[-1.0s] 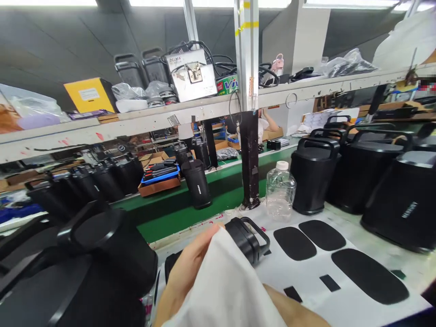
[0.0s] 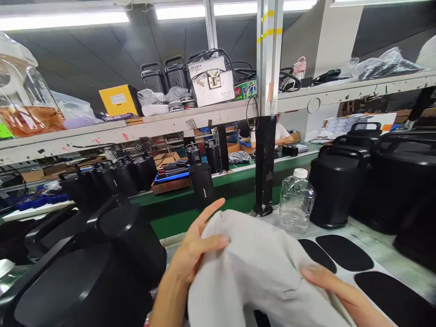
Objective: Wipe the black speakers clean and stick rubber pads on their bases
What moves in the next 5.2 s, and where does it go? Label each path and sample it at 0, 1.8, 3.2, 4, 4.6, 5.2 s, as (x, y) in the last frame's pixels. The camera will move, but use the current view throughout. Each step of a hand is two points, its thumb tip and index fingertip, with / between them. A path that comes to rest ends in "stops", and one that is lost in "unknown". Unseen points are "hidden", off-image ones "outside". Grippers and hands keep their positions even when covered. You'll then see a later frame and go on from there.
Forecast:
white wiping cloth: (255, 268) (280, 278) (401, 198) (292, 174) (351, 256) (347, 255)
clear plastic bottle with white cap: (296, 202) (296, 202) (296, 202) (295, 206) (343, 203) (355, 203)
black speaker with handle: (214, 269) (214, 269) (235, 264) (234, 258) (241, 261) (234, 262)
left hand: (230, 239)/(221, 201) (223, 244)/(218, 247) (235, 233)/(230, 231) (223, 243)/(231, 234) (213, 244)/(232, 234) (217, 244)/(233, 235)
right hand: (301, 265)/(276, 250) (350, 263)/(335, 256) (380, 204)/(357, 200) (296, 176)/(296, 173) (340, 224)/(337, 227) (332, 233)/(349, 239)

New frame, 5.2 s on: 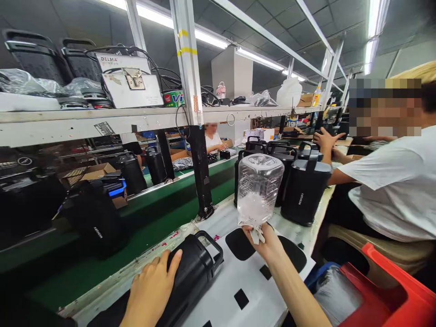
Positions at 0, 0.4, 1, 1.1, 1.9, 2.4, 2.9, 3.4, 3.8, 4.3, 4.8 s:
white wiping cloth: (256, 233) (251, 231) (268, 174) (252, 162) (197, 225) (184, 238) (237, 268) (198, 248) (194, 244) (198, 239) (235, 246)
clear plastic bottle with white cap: (258, 191) (268, 191) (237, 193) (238, 190) (229, 197) stops
black speaker with handle: (172, 286) (160, 294) (157, 298) (158, 292) (154, 285) (154, 289) (159, 281) (154, 283) (156, 283) (156, 282) (160, 278)
left hand: (151, 273)/(174, 251) (163, 266)/(174, 250) (173, 320)/(178, 249) (174, 305)/(176, 246) (175, 284)/(169, 240) (176, 279)/(167, 241) (174, 275)/(167, 239) stops
right hand: (248, 218)/(256, 219) (247, 219)/(255, 217) (264, 175)/(263, 177) (249, 171)/(250, 168) (193, 244)/(191, 237) (190, 258)/(184, 240) (238, 243)/(249, 264) (199, 235)/(197, 235) (199, 230)/(205, 245) (204, 225)/(208, 242) (245, 228)/(242, 241)

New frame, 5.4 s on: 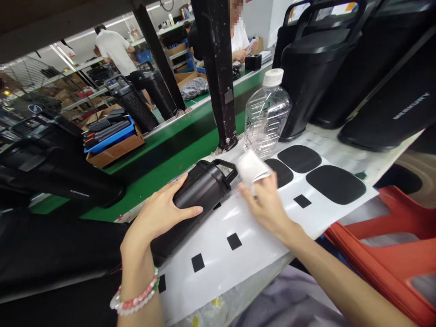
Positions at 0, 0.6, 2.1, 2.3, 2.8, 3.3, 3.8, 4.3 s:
white wiping cloth: (252, 170) (240, 200) (225, 180) (215, 175) (243, 192) (249, 208) (273, 193) (225, 187)
black speaker with handle: (185, 206) (184, 207) (183, 210) (179, 211) (181, 212) (182, 213) (190, 216) (193, 248)
left hand: (199, 205)/(185, 173) (200, 206)/(186, 174) (198, 214)/(189, 176) (199, 215)/(189, 176) (198, 215)/(189, 177) (199, 217)/(189, 177) (155, 237)/(143, 225) (174, 282)/(129, 262)
right hand: (241, 184)/(239, 187) (232, 203)/(233, 204) (218, 197)/(223, 205) (215, 195)/(220, 200) (235, 199)/(244, 214) (255, 202)/(258, 217) (280, 174)/(273, 172) (233, 204)/(223, 182)

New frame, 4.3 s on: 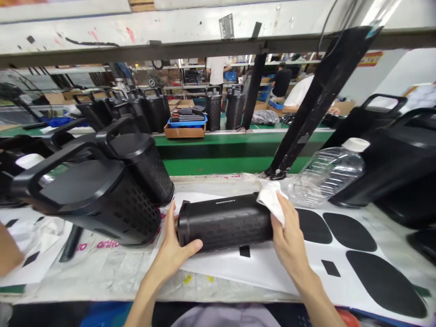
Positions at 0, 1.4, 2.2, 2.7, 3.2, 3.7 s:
white wiping cloth: (272, 199) (304, 219) (334, 223) (302, 157) (249, 195) (322, 208)
black speaker with handle: (225, 223) (235, 234) (238, 245) (255, 202) (241, 204) (244, 207)
left hand: (199, 236)/(176, 204) (196, 267)/(167, 220) unknown
right hand: (273, 214)/(272, 195) (294, 217)/(294, 229) (320, 207)/(315, 212) (307, 149)/(297, 164) (276, 226)/(239, 196) (358, 201)/(331, 190)

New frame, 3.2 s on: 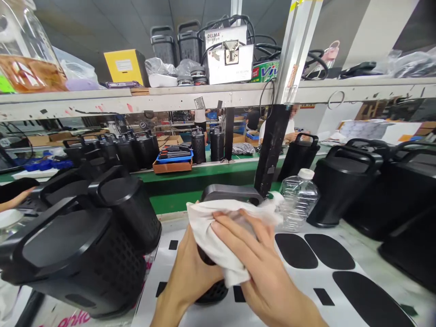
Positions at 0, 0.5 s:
white wiping cloth: (225, 232) (291, 235)
left hand: (233, 257)/(206, 204) (232, 248)/(198, 201)
right hand: (249, 258)/(216, 235) (310, 226)/(294, 216)

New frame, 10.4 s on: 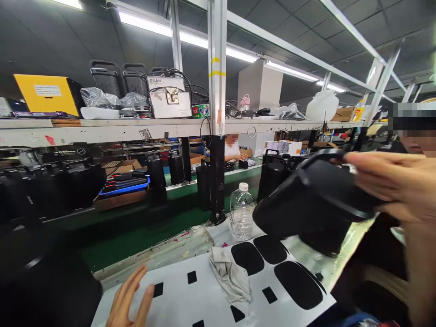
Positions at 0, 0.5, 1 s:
black speaker with handle: hidden (192, 289) (151, 289)

